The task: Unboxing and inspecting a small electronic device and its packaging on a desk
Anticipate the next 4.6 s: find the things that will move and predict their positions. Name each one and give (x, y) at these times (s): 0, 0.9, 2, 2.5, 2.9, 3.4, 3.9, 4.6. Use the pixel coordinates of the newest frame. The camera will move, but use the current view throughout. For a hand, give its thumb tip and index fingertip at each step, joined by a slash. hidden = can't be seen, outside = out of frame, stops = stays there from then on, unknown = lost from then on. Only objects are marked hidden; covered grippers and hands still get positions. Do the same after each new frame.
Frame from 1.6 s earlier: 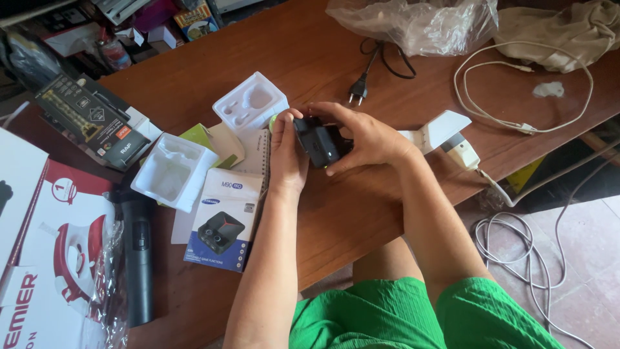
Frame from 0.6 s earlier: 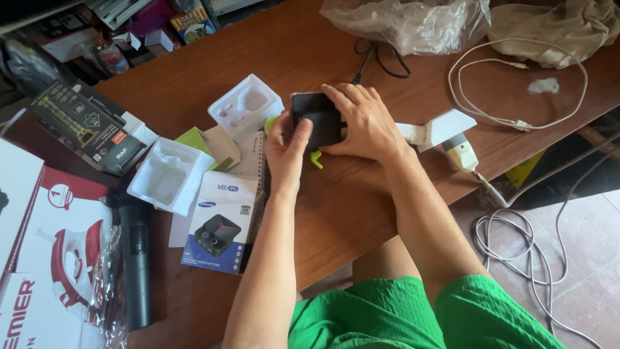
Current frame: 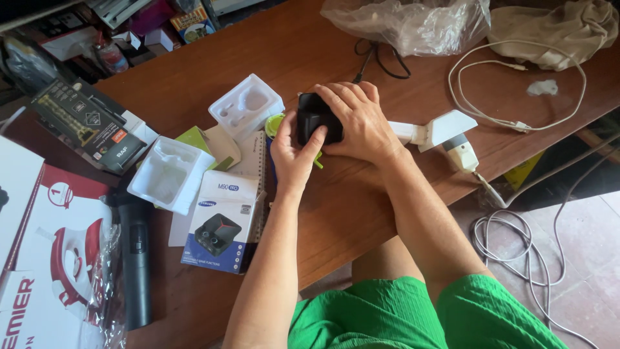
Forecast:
black earbud charging case: (319, 118) (359, 84) (344, 105) (329, 115) (323, 123) (321, 130) (325, 122) (322, 124)
blue and white M90 Pro box: (222, 222) (222, 222) (222, 222) (222, 222) (222, 222) (232, 218) (209, 207) (206, 209)
left hand: (323, 128)/(302, 111) (334, 132)/(319, 113) (352, 137)/(331, 120) (329, 122)/(298, 105) (362, 187)/(346, 157) (250, 265)/(189, 257) (180, 272)/(235, 231) (180, 272)/(231, 234)
right hand: (322, 149)/(317, 86) (340, 111)/(350, 67) (367, 82)/(351, 88) (336, 95)/(333, 82) (324, 105)/(330, 100) (324, 120)/(330, 101) (327, 131)/(330, 113) (328, 131)/(331, 111)

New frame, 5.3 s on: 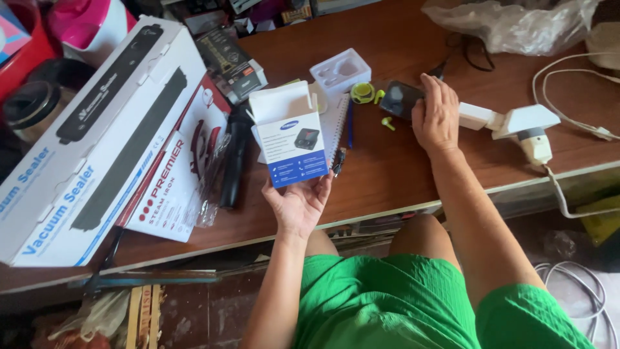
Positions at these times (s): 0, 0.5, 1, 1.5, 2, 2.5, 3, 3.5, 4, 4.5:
blue and white M90 Pro box: (291, 139) (290, 140) (290, 137) (299, 140) (320, 143) (306, 140) (298, 152) (270, 161) (316, 235) (350, 231)
left hand: (265, 176)/(308, 161) (263, 177)/(308, 159) (265, 175)/(308, 158) (279, 178)/(309, 157) (331, 188)/(294, 161) (272, 180)/(304, 161) (274, 191)/(314, 160) (260, 188)/(296, 178) (282, 221)/(322, 216) (279, 230)/(338, 208)

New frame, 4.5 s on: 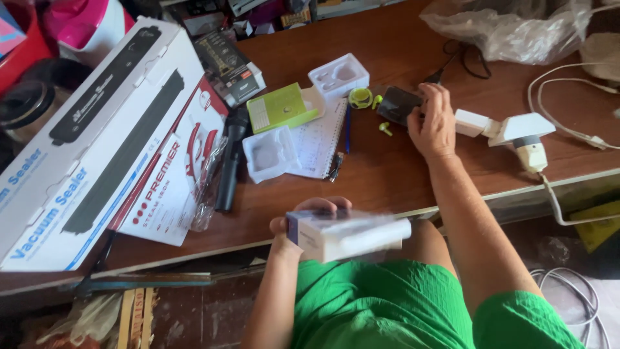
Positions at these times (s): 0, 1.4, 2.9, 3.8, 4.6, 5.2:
black earbud charging case: (399, 106) (398, 107) (393, 109) (389, 108) (383, 109) (383, 106)
blue and white M90 Pro box: (347, 234) (264, 140) stops
white charger with socket adapter: (515, 131) (515, 131) (515, 131) (498, 119) (468, 122) (479, 122)
left hand: (276, 232)/(335, 211) (433, 123)/(435, 118) (447, 140)/(452, 118) (441, 132)/(436, 115) (436, 133)/(432, 114) (435, 133)/(433, 113)
right hand: (417, 109)/(422, 84) (441, 137)/(456, 112) (518, 188)/(559, 146) (540, 163)/(551, 161) (467, 136)/(471, 112) (462, 153)/(494, 89)

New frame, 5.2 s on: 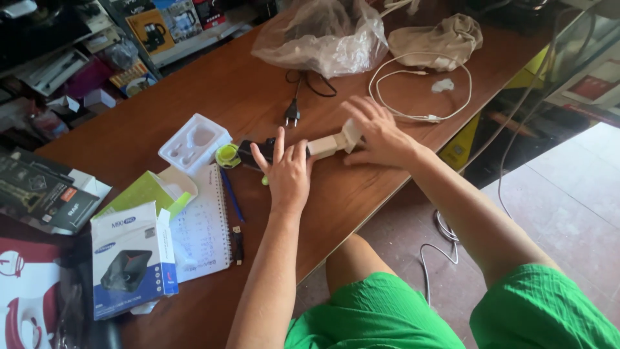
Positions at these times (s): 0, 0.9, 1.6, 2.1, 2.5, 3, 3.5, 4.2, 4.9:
black earbud charging case: (256, 154) (252, 150) (268, 153) (266, 153) (265, 156) (265, 156) (268, 158) (267, 151) (273, 153)
white charger with socket adapter: (345, 138) (351, 135) (352, 133) (353, 131) (353, 132) (351, 132) (357, 130) stops
left hand: (315, 159)/(304, 142) (310, 153)/(292, 131) (272, 170)/(252, 135) (263, 165)/(247, 136) (256, 173)/(245, 135) (262, 166)/(247, 137) (252, 151)/(249, 148) (266, 145)/(258, 135) (288, 171)/(264, 135)
right hand: (345, 169)/(342, 104) (358, 155)/(364, 106) (358, 153)/(366, 107) (357, 151)/(368, 105) (356, 157)/(370, 97) (348, 162)/(361, 95) (340, 173)/(340, 120) (323, 183)/(318, 169) (288, 154)/(283, 140)

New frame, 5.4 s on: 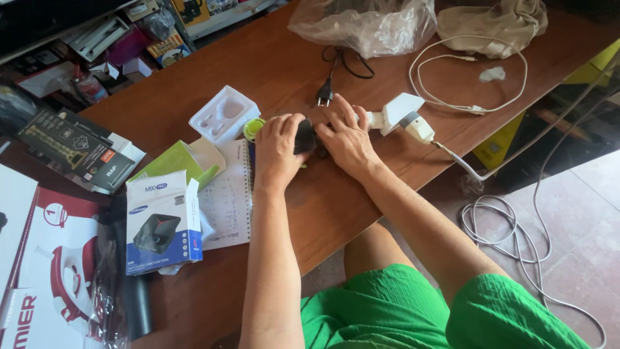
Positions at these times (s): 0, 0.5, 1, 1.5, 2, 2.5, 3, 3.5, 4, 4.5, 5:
black earbud charging case: (302, 137) (299, 138) (298, 140) (298, 140) (299, 142) (298, 143) (249, 139) (263, 131) (293, 152) (297, 207) (297, 207)
blue and white M90 Pro box: (163, 223) (163, 223) (163, 223) (163, 223) (163, 223) (163, 223) (163, 223) (163, 223) (163, 223) (163, 223) (146, 218)
left hand: (307, 156)/(302, 119) (305, 156)/(299, 120) (308, 158)/(301, 119) (305, 158)/(299, 119) (303, 156)/(300, 121) (303, 159)/(304, 123) (267, 150)/(245, 115) (287, 138)/(249, 112) (314, 162)/(288, 131) (260, 206)/(199, 184) (189, 251)/(87, 247)
right hand: (318, 135)/(318, 128) (315, 141)/(315, 128) (311, 138)/(314, 129) (313, 135)/(316, 128) (312, 137)/(312, 128) (308, 142)/(311, 127) (316, 132)/(322, 124) (310, 140)/(316, 120) (315, 135)/(317, 116) (316, 137)/(323, 121) (331, 141)/(340, 125)

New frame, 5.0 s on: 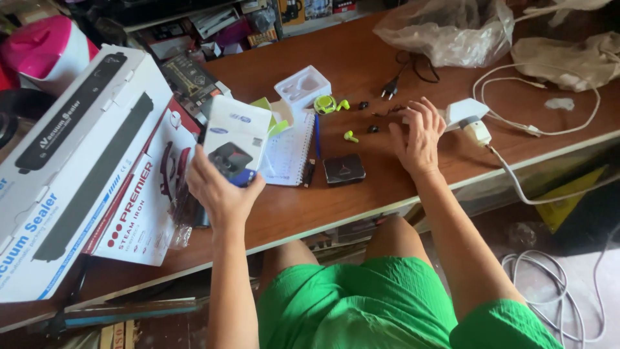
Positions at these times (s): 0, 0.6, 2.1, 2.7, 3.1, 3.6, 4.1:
blue and white M90 Pro box: (235, 142) (264, 229) (271, 225) (280, 232) (269, 229) (254, 197) (247, 187)
small folded black USB cable: (309, 172) (309, 172) (312, 172) (321, 217) hidden hidden hidden
left hand: (255, 178)/(197, 145) (280, 228)/(221, 216) (289, 226)/(236, 209) (287, 231)/(245, 214) (288, 230)/(252, 207) (283, 225)/(226, 198) (314, 214)/(287, 192)
right hand: (389, 126)/(401, 113) (390, 131)/(401, 118) (301, 210)/(306, 176) (334, 233)/(327, 219) (297, 246)/(274, 238) (360, 194)/(374, 145) (354, 190)/(357, 146)

